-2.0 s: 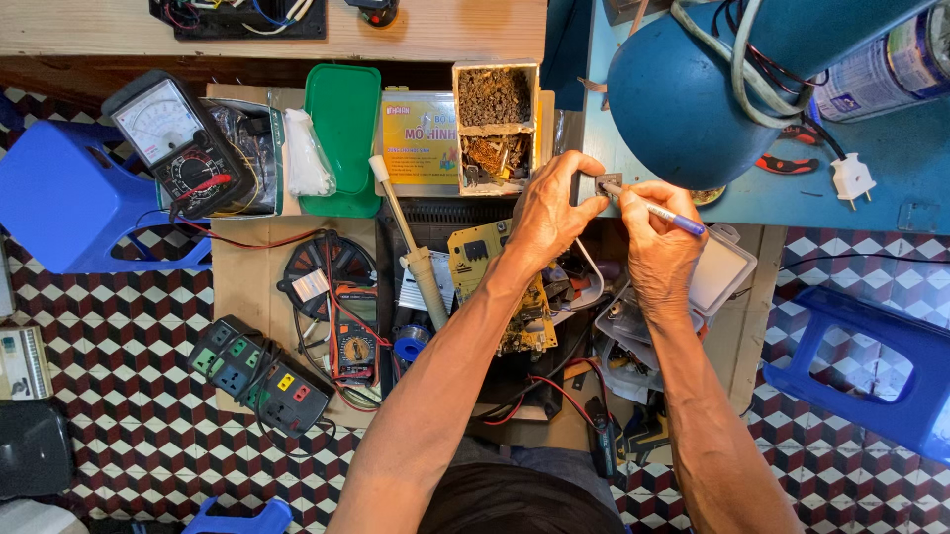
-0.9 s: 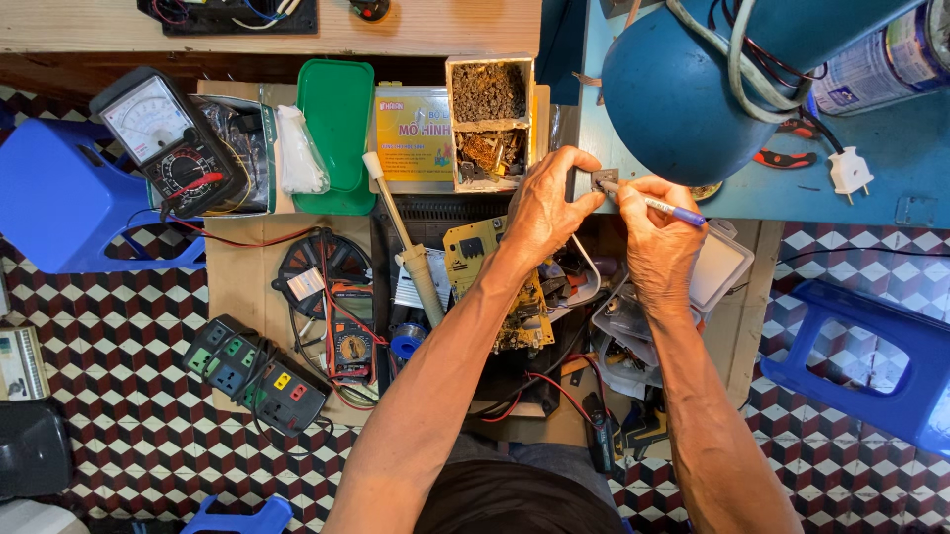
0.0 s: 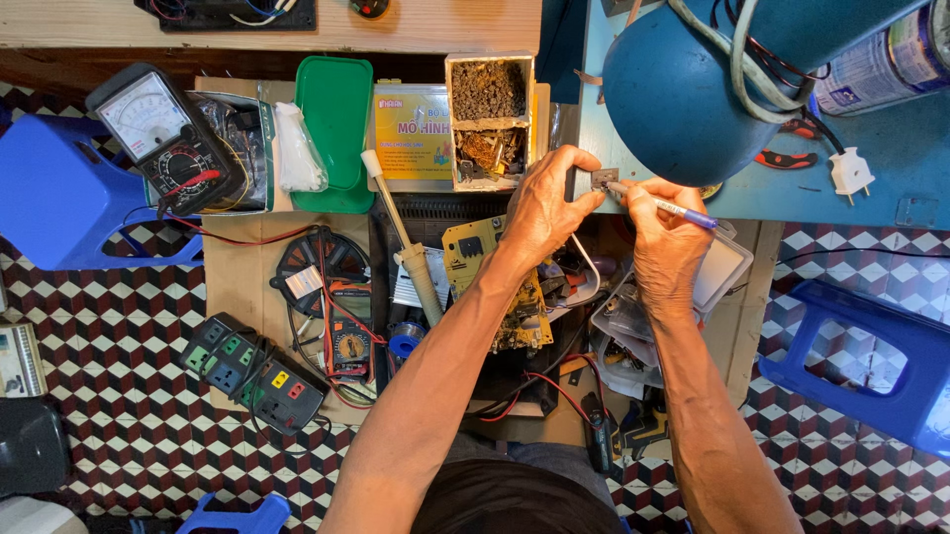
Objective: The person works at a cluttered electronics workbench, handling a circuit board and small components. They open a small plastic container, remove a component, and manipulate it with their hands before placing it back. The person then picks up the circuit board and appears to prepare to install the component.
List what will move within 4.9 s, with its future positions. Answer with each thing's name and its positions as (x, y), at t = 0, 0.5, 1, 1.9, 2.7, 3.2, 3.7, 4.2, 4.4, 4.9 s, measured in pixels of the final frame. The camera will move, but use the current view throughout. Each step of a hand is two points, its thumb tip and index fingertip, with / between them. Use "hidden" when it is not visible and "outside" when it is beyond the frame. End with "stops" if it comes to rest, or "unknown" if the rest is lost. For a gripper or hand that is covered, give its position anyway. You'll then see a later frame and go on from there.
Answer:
blue and white marker pen: (671, 209) (666, 203) (666, 200) (666, 203) (731, 308) (748, 363) (772, 285) (695, 272) (684, 266) (652, 276)
small blue pen cap: hidden hidden hidden hidden hidden hidden (629, 227) (608, 271) (599, 274) (594, 288)
left hand: (601, 198)/(589, 166) (603, 195)/(591, 163) (602, 196)/(590, 164) (599, 196)/(589, 165) (599, 193)/(588, 161) (664, 128)/(642, 99) (621, 244)/(612, 229) (597, 285)/(599, 268) (590, 285)/(593, 269) (581, 300)/(582, 291)
right hand: (637, 188)/(639, 186) (632, 183)/(634, 181) (631, 180)/(632, 178) (636, 185)/(639, 184) (714, 290)/(714, 283) (730, 344)/(727, 335) (770, 275)/(742, 263) (691, 259)/(660, 256) (674, 255)/(652, 253) (628, 264)/(609, 269)

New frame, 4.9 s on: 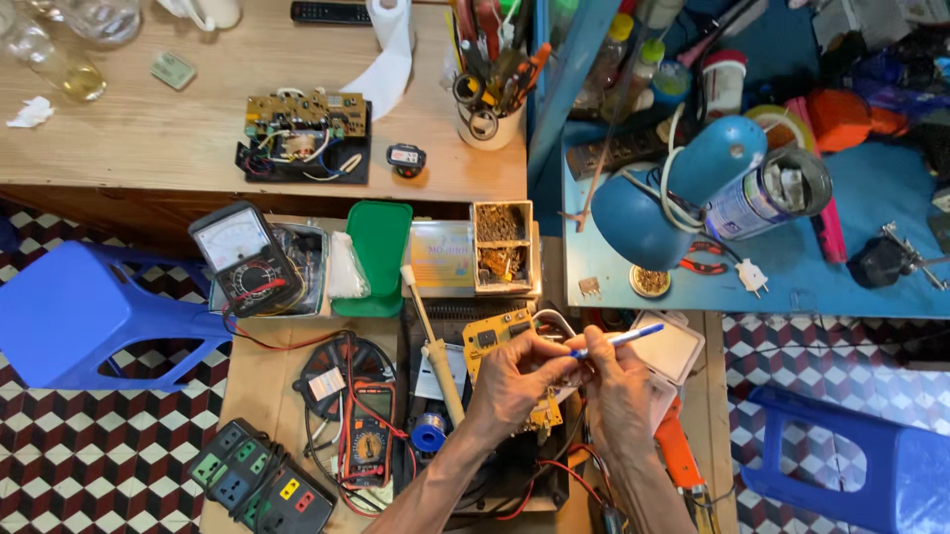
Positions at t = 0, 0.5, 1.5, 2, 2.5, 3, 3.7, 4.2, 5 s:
blue and white marker pen: (617, 340) (468, 114) hidden hidden hidden hidden hidden hidden hidden
small clear zip bag of components: (618, 379) (618, 379) (618, 379) (618, 379) (618, 379) (607, 390) (628, 409) (585, 450) (585, 511)
left hand: (568, 363)/(567, 357) (450, 128)/(449, 116) (460, 65)/(460, 59) (519, 351)/(512, 353) (583, 406)/(575, 378) (566, 419)/(553, 395) (587, 423)/(578, 394) (572, 415)/(582, 404) (567, 496)/(555, 481)
right hand: (598, 333)/(584, 340) (603, 379)/(601, 368) (606, 436)/(605, 426) (619, 425)/(612, 417) (622, 380)/(622, 372) (623, 384)/(625, 383) (646, 417)/(646, 419) (608, 465)/(595, 454) (601, 517)/(585, 509)

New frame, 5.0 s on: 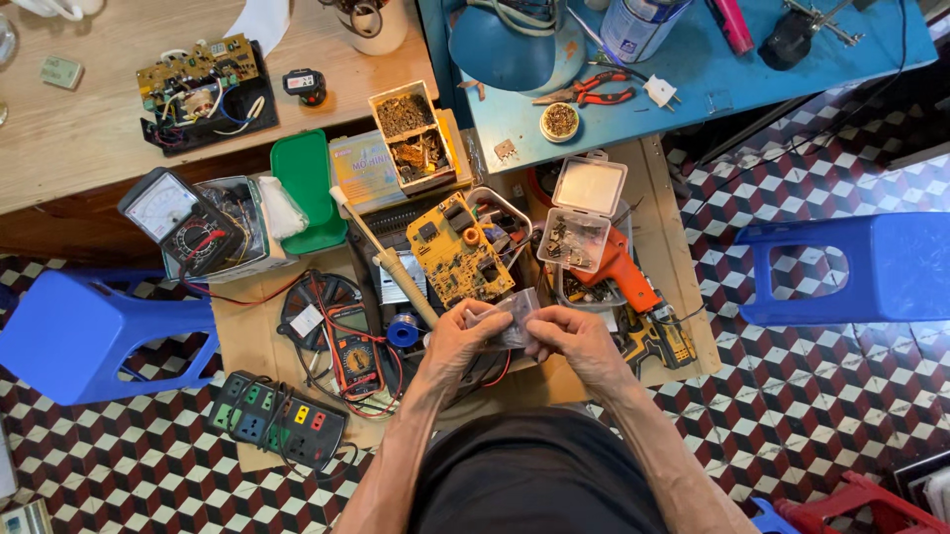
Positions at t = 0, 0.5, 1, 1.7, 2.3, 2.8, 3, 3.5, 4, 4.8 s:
small clear zip bag of components: (515, 319) (531, 315) (543, 309) (536, 302) (517, 309) (533, 320) (533, 320) (544, 317) stops
left hand: (502, 315)/(497, 314) (512, 311)/(519, 306) (523, 299)/(528, 295) (521, 293)/(524, 287) (527, 313)/(504, 278) (526, 324)/(527, 303) (548, 339)/(534, 310) (541, 325)/(546, 316) (535, 314)/(545, 308) (538, 318)/(540, 311)
right hand: (533, 324)/(524, 327) (558, 310)/(553, 312) (577, 298)/(561, 308) (574, 289)/(557, 299) (551, 301)/(548, 305) (551, 314)/(542, 320) (551, 313)/(545, 319) (554, 310)/(549, 321) (554, 307)/(550, 315) (553, 308)/(547, 309)

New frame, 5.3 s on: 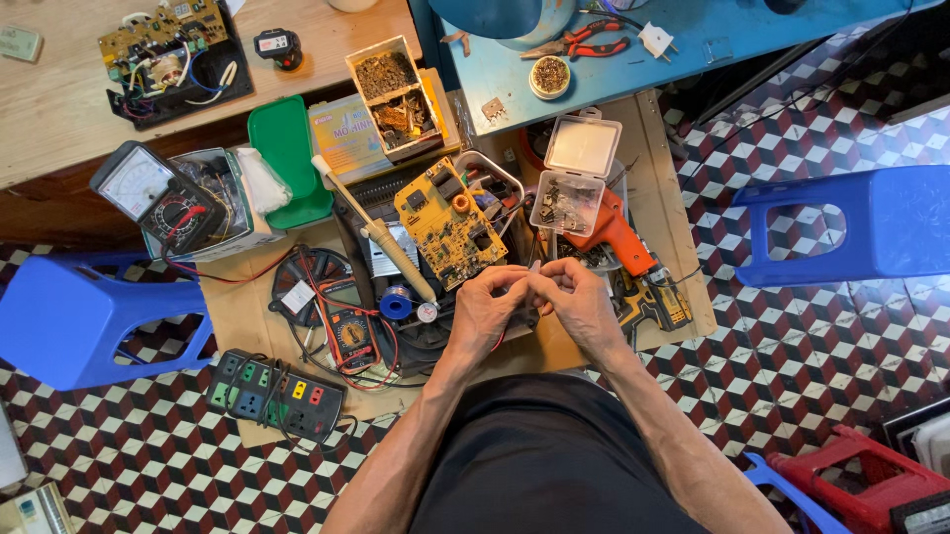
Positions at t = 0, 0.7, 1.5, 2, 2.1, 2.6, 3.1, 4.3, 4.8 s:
small clear zip bag of components: (533, 283) (526, 276) (527, 263) (534, 264) (534, 266) (543, 266) (550, 276) (544, 251) (522, 238)
small black electronic component with metal legs: hidden hidden hidden hidden hidden hidden hidden (620, 242) (585, 255)
left hand: (526, 282)/(529, 277) (522, 269)/(513, 268) (511, 263)/(519, 245) (516, 262)/(519, 255) (516, 264)/(521, 257) (527, 262)/(528, 262) (542, 265)/(544, 264) (515, 251)/(528, 242) (486, 239)/(512, 227)
right hand: (538, 279)/(538, 280) (540, 275)/(540, 269) (559, 260)/(550, 252) (563, 265)/(549, 256) (555, 265)/(548, 262) (563, 259)/(553, 251) (566, 265)/(555, 267) (643, 236)/(637, 236) (597, 240)/(585, 231)

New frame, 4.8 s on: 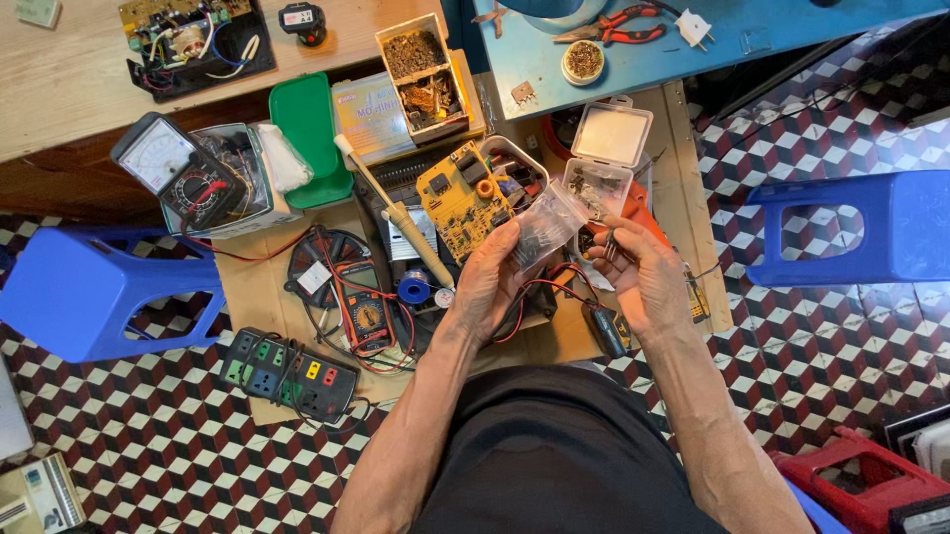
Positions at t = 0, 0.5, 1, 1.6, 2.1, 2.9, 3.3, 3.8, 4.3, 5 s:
small clear zip bag of components: (546, 227) (557, 221) (558, 245) (560, 262) (549, 289) (548, 300) (546, 303) (550, 298) (555, 305) (562, 280)
left hand: (509, 227)/(535, 215) (521, 228)/(543, 208) (544, 259)/(556, 240) (550, 242)/(562, 240) (541, 274)/(545, 274) (539, 286)/(545, 285) (533, 283)/(544, 280) (530, 280)/(537, 280) (540, 286)/(550, 285) (549, 267)/(555, 269)
right hand: (624, 231)/(611, 221) (590, 217)/(585, 221) (584, 233)/(578, 232) (583, 246)/(577, 244) (566, 281)/(559, 278) (568, 293)/(561, 290) (573, 295)/(565, 294) (572, 292)/(568, 285) (564, 296)/(561, 292) (576, 273)/(568, 273)

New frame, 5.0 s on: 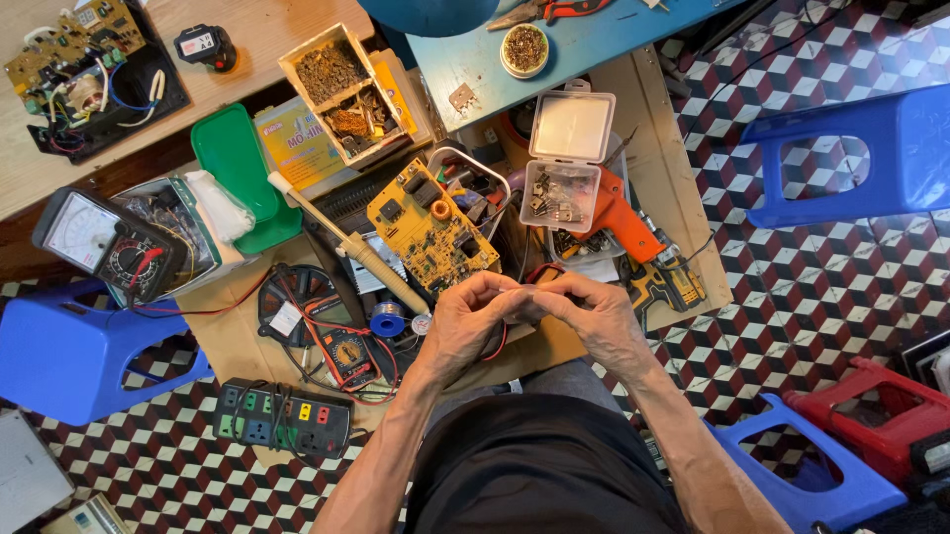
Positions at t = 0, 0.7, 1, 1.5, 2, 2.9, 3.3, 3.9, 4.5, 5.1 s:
clear hinged plastic box with colorful label: (566, 160) (566, 160) (566, 160) (565, 168) (558, 189) (559, 211) (572, 226) (615, 192) (610, 192) (601, 207)
small clear zip bag of components: (528, 307) (545, 252) (553, 193) (552, 204) hidden hidden hidden hidden hidden hidden
left hand: (513, 296)/(521, 293) (529, 252)/(545, 252) (545, 209)/(534, 185) (535, 235)/(527, 232) (516, 214)/(535, 206) (545, 222)/(536, 210) (555, 236)/(553, 215) (623, 206)/(579, 192) (583, 201)/(548, 161) (590, 212)/(583, 156)
right hand: (543, 299)/(535, 297) (563, 256)/(558, 238) (580, 186)/(576, 177) (600, 123)/(606, 136) (587, 216)/(569, 181) (590, 192)/(581, 192) (612, 225)/(593, 228) (653, 213)/(618, 193) (656, 210)/(604, 215) (664, 210)/(601, 232)

